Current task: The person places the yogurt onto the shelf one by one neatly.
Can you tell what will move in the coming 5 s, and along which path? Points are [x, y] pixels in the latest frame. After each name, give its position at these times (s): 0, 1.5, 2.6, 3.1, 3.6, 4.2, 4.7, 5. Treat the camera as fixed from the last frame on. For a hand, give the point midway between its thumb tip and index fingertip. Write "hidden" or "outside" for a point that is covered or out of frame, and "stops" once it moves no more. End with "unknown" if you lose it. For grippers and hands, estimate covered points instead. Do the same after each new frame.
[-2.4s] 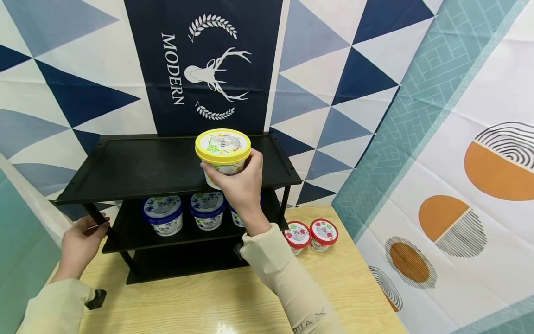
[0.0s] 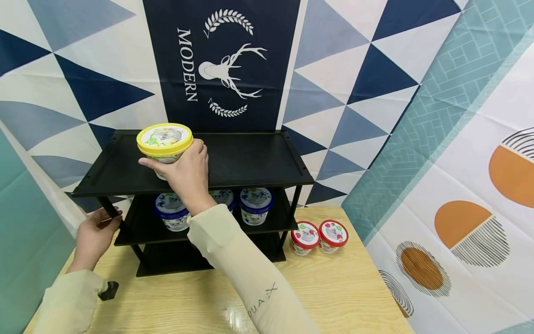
right hand: [177, 147] [201, 157] [272, 154] [303, 153] [320, 159] [332, 176] [335, 197] [333, 210]

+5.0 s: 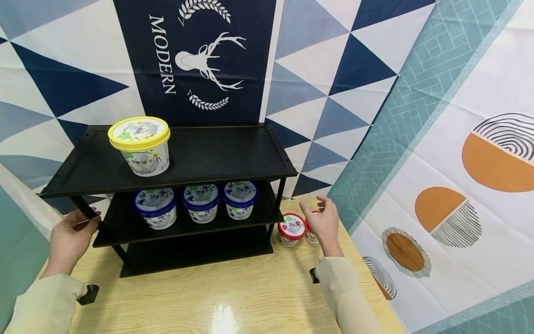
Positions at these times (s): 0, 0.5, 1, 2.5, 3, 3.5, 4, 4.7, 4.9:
yogurt tub with red lid: [291, 230] [291, 230] [291, 230] [291, 228] [291, 227] [290, 227] [291, 228] [295, 225] [297, 221]
right hand: [318, 200] [312, 219] [309, 227] [297, 234] [298, 232] [299, 232] [300, 233] [304, 229] [308, 224]

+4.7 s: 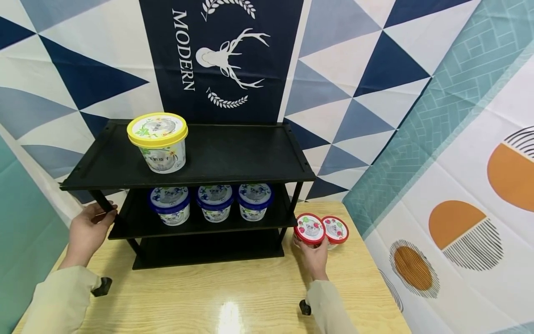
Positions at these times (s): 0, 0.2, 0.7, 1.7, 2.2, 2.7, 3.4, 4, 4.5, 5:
yogurt tub with red lid: [310, 231] [313, 228] [322, 220] [337, 205] [344, 200] [346, 195] [350, 186] [345, 181] [341, 174] [338, 172]
right hand: [318, 234] [322, 230] [331, 222] [347, 208] [355, 203] [355, 197] [358, 187] [353, 182] [349, 177] [346, 173]

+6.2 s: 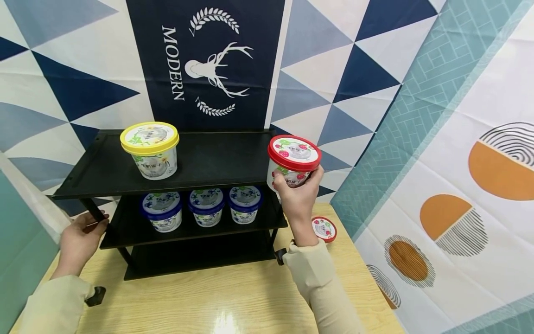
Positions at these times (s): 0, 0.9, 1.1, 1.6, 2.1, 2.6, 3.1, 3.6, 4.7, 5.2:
yogurt tub with red lid: [294, 161] [274, 155] [271, 155] [260, 154] [254, 151] [242, 147] [232, 146] [222, 145] [211, 145] [210, 147]
right hand: [301, 164] [282, 158] [279, 157] [269, 155] [263, 152] [251, 148] [243, 147] [233, 146] [222, 144] [221, 146]

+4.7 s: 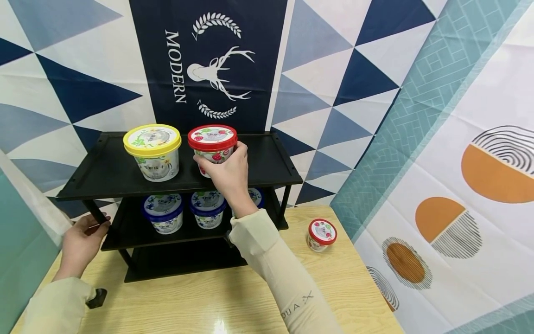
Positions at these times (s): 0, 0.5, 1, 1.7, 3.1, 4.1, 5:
right hand: [224, 146] [223, 148] [222, 149] [223, 150] [272, 152] [303, 155] [328, 166]

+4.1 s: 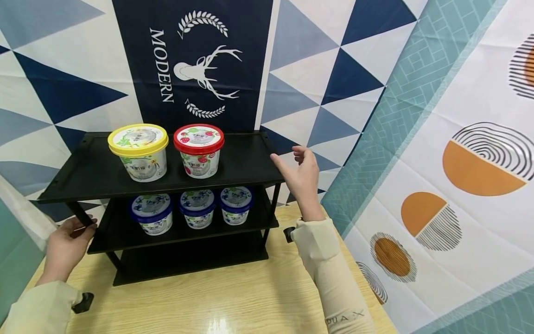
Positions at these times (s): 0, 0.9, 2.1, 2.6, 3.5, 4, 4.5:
right hand: [292, 153] [316, 164] [332, 201] [334, 219] [330, 238] [325, 239] [323, 238]

